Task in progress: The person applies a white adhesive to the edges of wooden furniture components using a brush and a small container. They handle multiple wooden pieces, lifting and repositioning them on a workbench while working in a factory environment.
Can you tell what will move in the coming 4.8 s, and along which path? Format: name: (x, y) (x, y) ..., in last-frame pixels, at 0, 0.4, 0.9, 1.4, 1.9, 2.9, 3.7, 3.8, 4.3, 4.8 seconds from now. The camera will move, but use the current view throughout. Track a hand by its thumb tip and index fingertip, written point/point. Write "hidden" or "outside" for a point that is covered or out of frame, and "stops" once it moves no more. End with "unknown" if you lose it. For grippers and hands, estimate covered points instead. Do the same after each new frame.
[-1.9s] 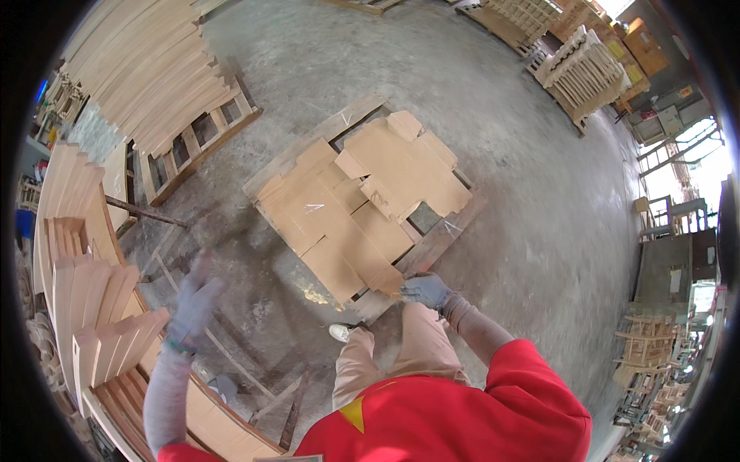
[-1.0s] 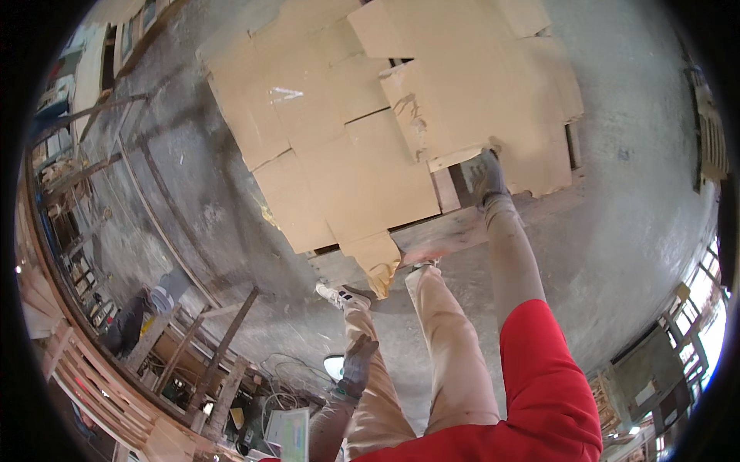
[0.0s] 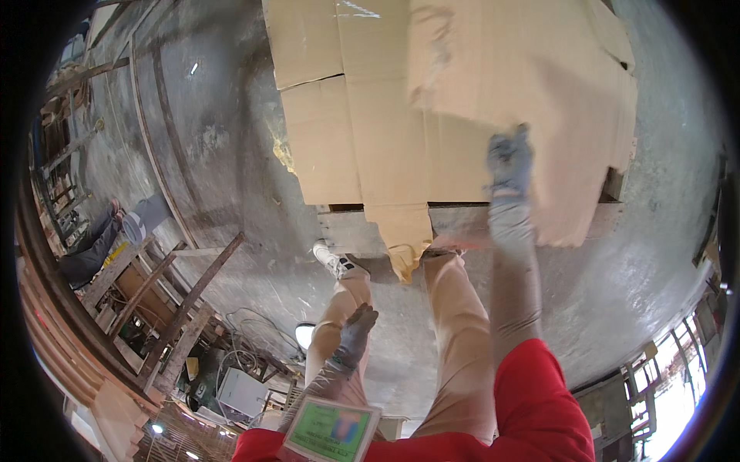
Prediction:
flattened cardboard box with flaps: (526, 87) (395, 125) (370, 109) (404, 94) outside (637, 443) hidden hidden hidden hidden
cardboard sheet with torn tail: (353, 127) (353, 127) (353, 127) (330, 200) (434, 449) (620, 425) hidden hidden hidden hidden
left hand: (374, 317)/(372, 307) (355, 319)/(354, 306) (320, 242)/(305, 232) (290, 149)/(295, 149) (396, 433)/(390, 405) unknown
right hand: (526, 127)/(522, 141) (393, 168)/(389, 170) (448, 181)/(447, 174) (487, 178)/(497, 181) (612, 339)/(616, 320) (566, 432)/(564, 429) (655, 382)/(652, 380) (656, 376)/(653, 375) (717, 305)/(712, 305) unknown

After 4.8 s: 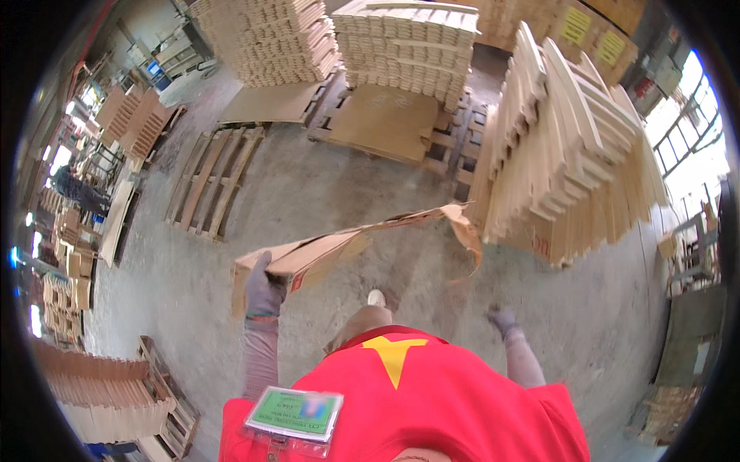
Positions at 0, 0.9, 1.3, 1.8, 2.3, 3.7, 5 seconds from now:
flattened cardboard box with flaps: (330, 244) (392, 130) (392, 130) (392, 130) hidden hidden hidden
cardboard sheet with torn tail: (356, 240) (361, 97) (361, 97) hidden hidden hidden hidden
left hand: (265, 255)/(270, 250) (423, 127)/(425, 131) (312, 219)/(318, 221) (388, 348)/(392, 342) (363, 411)/(367, 405) outside outside
right hand: (487, 314)/(493, 311) (499, 154)/(500, 157) (443, 138)/(446, 137) (340, 205)/(341, 206) (277, 304)/(278, 302) outside outside

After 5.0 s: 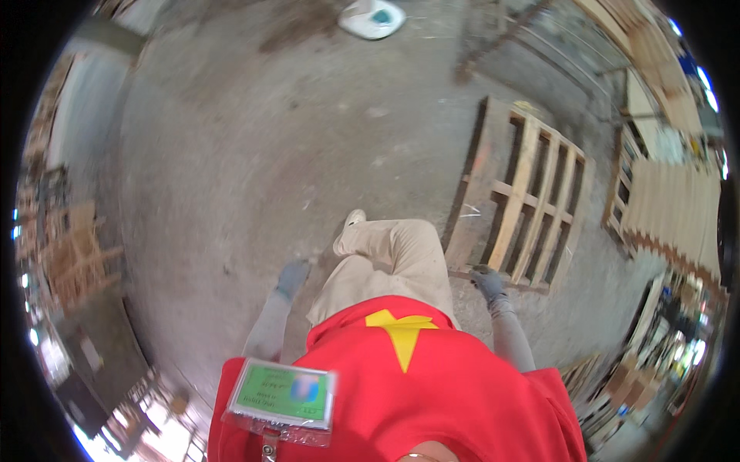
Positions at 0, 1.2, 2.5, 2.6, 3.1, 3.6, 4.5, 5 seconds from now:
wooden pallet: (523, 199) (506, 199) (552, 227) (581, 253) (573, 274) (575, 314) (560, 386) (551, 419)
left hand: (309, 267)/(306, 268) (406, 170)/(397, 173) (608, 186)/(601, 187) (611, 198)/(604, 198) (619, 260)/(612, 258) (603, 323)/(597, 321) (588, 390)/(585, 387) (582, 420)/(581, 417)
right hand: (470, 270)/(471, 266) (483, 207)/(478, 214) (608, 340)/(601, 336) (590, 380)/(587, 377) (584, 350)/(592, 341) (594, 368)/(601, 359) (563, 425)/(568, 421) (547, 450)/(550, 449)

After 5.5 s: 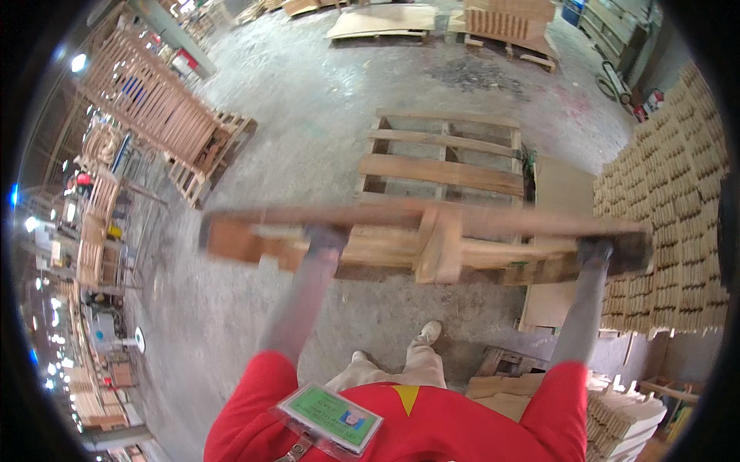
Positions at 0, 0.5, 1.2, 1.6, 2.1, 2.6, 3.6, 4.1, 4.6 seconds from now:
wooden pallet: (428, 240) (414, 192) (414, 192) (414, 192) (414, 192) (414, 192) (414, 192) hidden hidden
left hand: (315, 199)/(330, 194) (328, 355)/(326, 349) (243, 390)/(251, 389) (196, 369)/(203, 369) (183, 362)/(188, 365) (127, 318)/(132, 322) (111, 284)/(113, 285) (96, 231)/(99, 232) (96, 233)/(98, 233)
right hand: (601, 225)/(593, 216) (471, 310)/(472, 308) (311, 319)/(323, 317) (275, 286)/(280, 284) (167, 264)/(168, 262) (158, 249)/(161, 250) (119, 243)/(122, 242) (99, 211)/(100, 212) (97, 212)/(98, 213)

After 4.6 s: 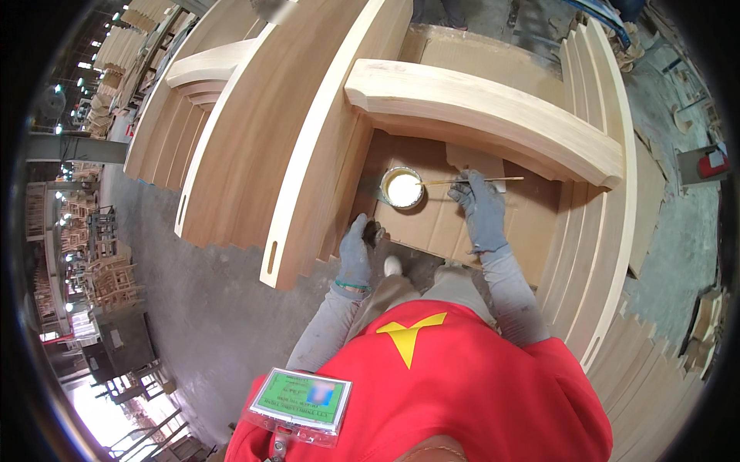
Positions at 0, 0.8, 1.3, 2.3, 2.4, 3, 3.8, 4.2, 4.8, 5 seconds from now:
small white glue cup: (402, 188) (419, 182) (376, 225) (204, 314) (208, 305) (201, 302) (222, 343) stops
thin glue brush: (468, 180) (497, 199) (578, 217) (251, 341) (252, 333) (248, 347) (237, 234) (228, 231) (232, 241) (234, 258)
flat gray-green scraper: (372, 182) (384, 167) (311, 162) (159, 288) (162, 282) (171, 298) (195, 360) stops
left hand: (363, 213)/(373, 218) (388, 175)/(405, 172) (309, 176)/(388, 149) (179, 295)/(191, 250) (181, 293)/(197, 245) (192, 302)/(202, 260) (207, 360)/(205, 333) (206, 357)/(204, 330) (209, 362)/(206, 337) (210, 357)/(208, 335)
right hand: (472, 178)/(465, 177) (499, 195)/(498, 191) (602, 213)/(596, 202) (278, 314)/(267, 305) (281, 308)/(271, 298) (276, 324)/(277, 316) (235, 223)/(242, 217) (231, 228)/(238, 221) (238, 244)/(250, 233) (246, 264)/(253, 248)

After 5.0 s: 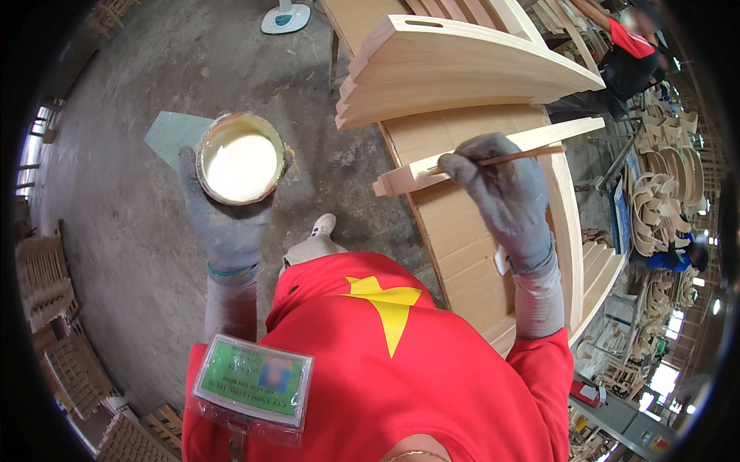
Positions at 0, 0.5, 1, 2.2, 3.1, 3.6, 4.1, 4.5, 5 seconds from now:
small white glue cup: (240, 158) (277, 138) (354, 99) (523, 397) (528, 387) (522, 343) (525, 333) (528, 321) (532, 317)
thin glue brush: (497, 159) (510, 152) (561, 212) (498, 458) (486, 446) outside (510, 456) (522, 446) (523, 440)
flat gray-green scraper: (176, 135) (215, 99) (317, 25) (565, 354) (563, 345) (558, 308) (560, 298) (561, 287) (564, 283)
left hand: (206, 161)/(222, 131) (262, 143)/(258, 109) (355, 115)/(346, 54) (554, 376)/(550, 374) (553, 365)/(547, 372) (506, 348)/(546, 324) (510, 342)/(543, 321) (519, 329)/(543, 307) (528, 321)/(544, 304)
right hand: (458, 158)/(473, 158) (481, 155)/(483, 149) (569, 217)/(568, 207) (494, 459)/outside (481, 454)/(480, 458) (508, 454)/(505, 454) (517, 444)/(513, 445) (528, 434)/(521, 434) (528, 427)/(521, 428)

